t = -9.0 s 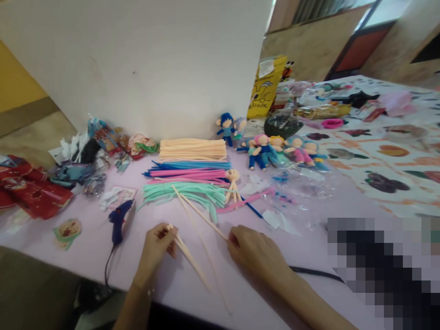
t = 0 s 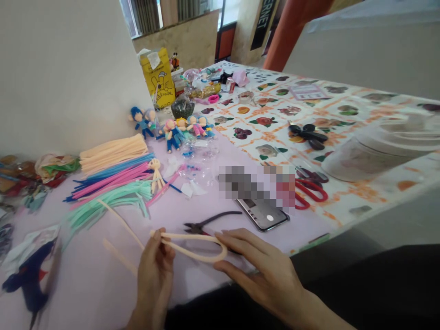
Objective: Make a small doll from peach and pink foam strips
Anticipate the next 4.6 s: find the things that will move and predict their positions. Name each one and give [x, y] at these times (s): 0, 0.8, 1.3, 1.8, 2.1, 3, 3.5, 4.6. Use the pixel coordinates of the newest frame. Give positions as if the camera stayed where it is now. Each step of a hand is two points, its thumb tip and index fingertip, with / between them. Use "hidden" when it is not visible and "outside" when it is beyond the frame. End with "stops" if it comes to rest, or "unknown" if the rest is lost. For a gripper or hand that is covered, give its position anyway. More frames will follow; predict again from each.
peach fuzzy strip: [192, 246] [194, 246] [194, 252] [194, 288] [196, 328] outside [204, 307] [197, 271]
left hand: [158, 235]/[161, 229] [161, 236]/[163, 230] [160, 238]/[159, 234] [153, 267]/[157, 259] [152, 294]/[155, 282] [156, 305]/[160, 280] [165, 282]/[170, 273] [186, 261]/[193, 258]
right hand: [220, 255]/[215, 237] [216, 250]/[215, 233] [216, 255]/[214, 243] [229, 308]/[223, 289] outside/[233, 329] outside [258, 324]/[245, 313] [218, 278]/[202, 283]

